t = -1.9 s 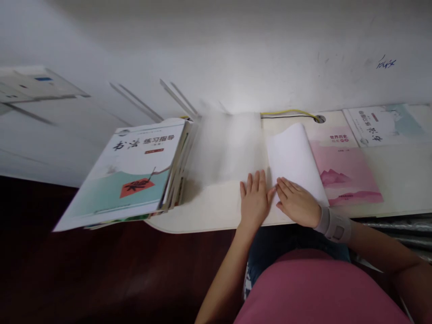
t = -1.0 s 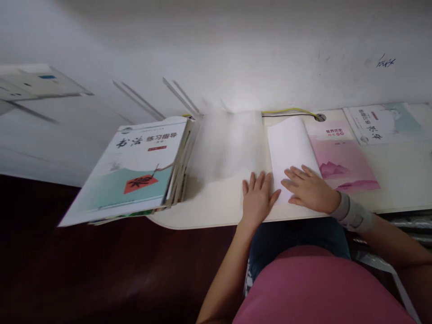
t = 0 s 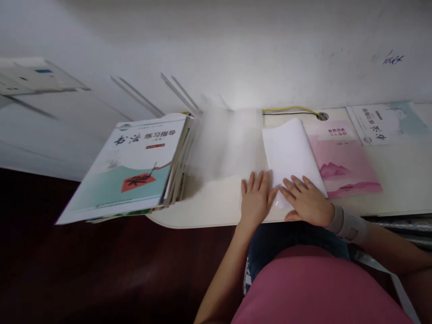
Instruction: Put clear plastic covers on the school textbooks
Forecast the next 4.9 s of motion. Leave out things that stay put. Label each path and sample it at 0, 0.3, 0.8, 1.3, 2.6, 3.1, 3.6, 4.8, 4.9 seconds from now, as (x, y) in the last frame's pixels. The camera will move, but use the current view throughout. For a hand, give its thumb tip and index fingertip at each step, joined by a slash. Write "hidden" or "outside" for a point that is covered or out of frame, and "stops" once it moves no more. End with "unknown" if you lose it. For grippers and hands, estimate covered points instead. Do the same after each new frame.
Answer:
pink history textbook: (315, 161) (316, 160) (317, 160) (317, 159) (317, 158) (317, 158) (315, 157) (315, 170) (317, 170)
clear plastic book cover: (311, 162) (313, 161) (313, 161) (313, 160) (313, 159) (313, 159) (311, 157) (311, 170) (312, 171)
left hand: (275, 189)/(268, 173) (274, 190)/(268, 173) (274, 189)/(267, 174) (274, 189)/(268, 174) (277, 192)/(269, 175) (275, 191)/(270, 175) (274, 189)/(270, 175) (317, 214)/(298, 185) (316, 218)/(297, 187)
right hand: (284, 218)/(280, 188) (281, 213)/(280, 184) (286, 218)/(280, 189) (284, 212)/(280, 189) (286, 204)/(281, 199) (285, 205)/(280, 201) (295, 181)/(288, 169) (301, 140)/(301, 126) (300, 143)/(299, 130)

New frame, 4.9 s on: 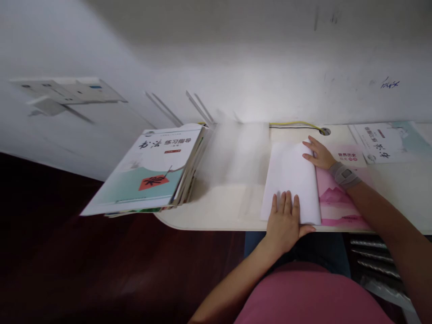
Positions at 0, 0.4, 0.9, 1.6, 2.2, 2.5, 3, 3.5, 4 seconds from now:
left hand: (315, 231)/(297, 198) (312, 226)/(295, 198) (309, 231)/(296, 200) (302, 223)/(286, 199) (319, 233)/(297, 196) (317, 233)/(294, 198) (323, 225)/(310, 194) (318, 224)/(302, 196) (248, 191)/(235, 179)
right hand: (303, 155)/(302, 143) (297, 164)/(293, 156) (277, 159)/(272, 148) (308, 156)/(306, 145) (303, 168)/(300, 152) (303, 168)/(300, 151) (302, 166)/(301, 148) (300, 169)/(300, 150) (292, 211)/(293, 183)

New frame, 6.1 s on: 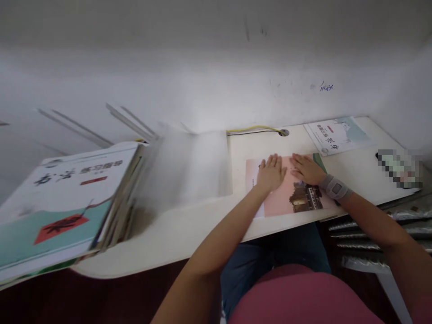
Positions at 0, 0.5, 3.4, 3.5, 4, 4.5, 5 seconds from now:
pink history textbook: (289, 186) (293, 192) (338, 134) (336, 134) (300, 145) stops
clear plastic book cover: (288, 186) (289, 189) (340, 134) (339, 134) (332, 134) stops
clear plastic book cover: hidden hidden (191, 168) (189, 170) (187, 172) (207, 156) (259, 179)
left hand: (282, 169)/(278, 158) (265, 159)/(259, 162) (237, 163)/(238, 156) (216, 176)/(213, 168) (212, 185)/(205, 178) (230, 200)/(238, 204) (200, 211)/(201, 206)
right hand: (292, 172)/(289, 160) (304, 164)/(303, 154) (341, 148)/(346, 140) (327, 153)/(328, 148) (271, 207)/(267, 193) (265, 187)/(275, 163) (333, 186)/(327, 178)

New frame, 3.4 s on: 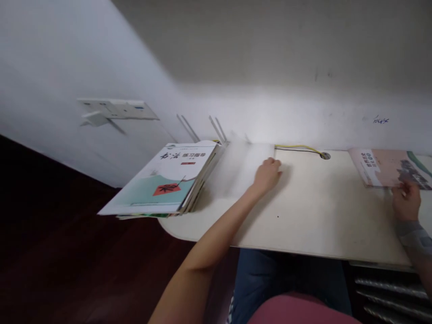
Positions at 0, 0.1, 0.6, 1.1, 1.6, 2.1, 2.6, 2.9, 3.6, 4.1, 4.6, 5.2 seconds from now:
pink history textbook: (391, 168) (391, 169) (363, 172) stops
clear plastic book cover: (246, 169) (245, 170) (244, 172) (289, 166) (306, 193) (284, 206) stops
white and teal calligraphy textbook: (167, 176) (167, 176) (167, 176) (167, 176) (167, 176) (167, 176) (165, 179) (164, 182) (133, 140) (307, 175) (300, 207) (271, 198)
left hand: (280, 173)/(282, 167) (261, 180)/(260, 173) (256, 187)/(252, 180) (291, 203)/(293, 209) (245, 206)/(246, 202) (229, 198)/(228, 189) (189, 192)/(187, 188) (189, 192)/(186, 196) (56, 168)/(71, 176) (266, 170)/(271, 166) (268, 202)/(271, 196) (237, 205)/(236, 201)
right hand: (390, 183)/(398, 177) (371, 184)/(373, 180) (301, 224)/(299, 208) (305, 202)/(318, 182) (377, 224)/(369, 212) (355, 232)/(351, 214) (325, 233)/(327, 213) (322, 232)/(321, 213) (320, 230)/(319, 212) (328, 229)/(321, 216) (332, 229)/(324, 212) (327, 228)/(325, 210)

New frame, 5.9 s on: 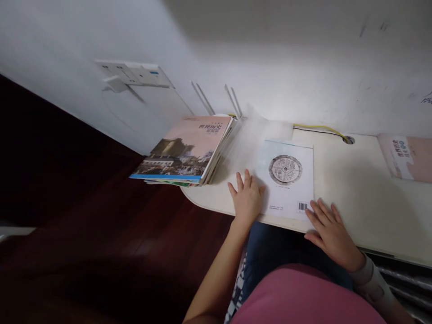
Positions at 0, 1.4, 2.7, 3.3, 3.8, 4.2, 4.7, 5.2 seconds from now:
clear plastic book cover: (320, 187) (366, 193) (381, 196) (375, 195) (377, 193) (363, 195) (374, 191) (380, 193)
white and teal calligraphy textbook: (286, 179) (312, 182) (316, 184) (317, 184) (316, 184) (314, 184) (315, 182) (318, 184)
left hand: (262, 187)/(255, 178) (357, 232)/(355, 206) (376, 254)/(364, 215) (369, 248)/(360, 214) (365, 252)/(356, 219) (360, 252)/(351, 222) (366, 232)/(361, 207) (374, 250)/(364, 216)
right hand: (307, 232)/(305, 212) (359, 231)/(359, 212) (374, 227)/(368, 207) (363, 226)/(362, 210) (364, 201)/(370, 189) (367, 180)/(366, 167) (370, 219)/(365, 207) (374, 222)/(366, 204)

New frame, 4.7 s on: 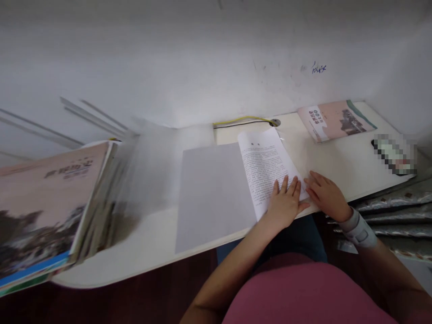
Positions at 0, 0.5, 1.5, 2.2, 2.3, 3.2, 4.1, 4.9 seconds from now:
clear plastic book cover: (297, 168) (300, 169) (297, 175) (298, 177) (299, 177) (303, 171) stops
white and teal calligraphy textbook: (247, 182) (249, 184) (252, 187) (253, 187) (253, 187) (253, 184) (253, 182) (257, 181)
left hand: (309, 203)/(301, 182) (317, 215)/(305, 189) (318, 226)/(309, 196) (316, 226)/(310, 196) (317, 225)/(310, 196) (312, 213)/(302, 187) (290, 200)/(283, 178) (294, 197)/(290, 177)
right hand: (309, 190)/(304, 181) (313, 191)/(303, 178) (285, 146)/(285, 138) (287, 146)/(288, 135) (287, 146)/(289, 137) (308, 177)/(306, 161) (306, 178)/(306, 160) (305, 180)/(306, 159)

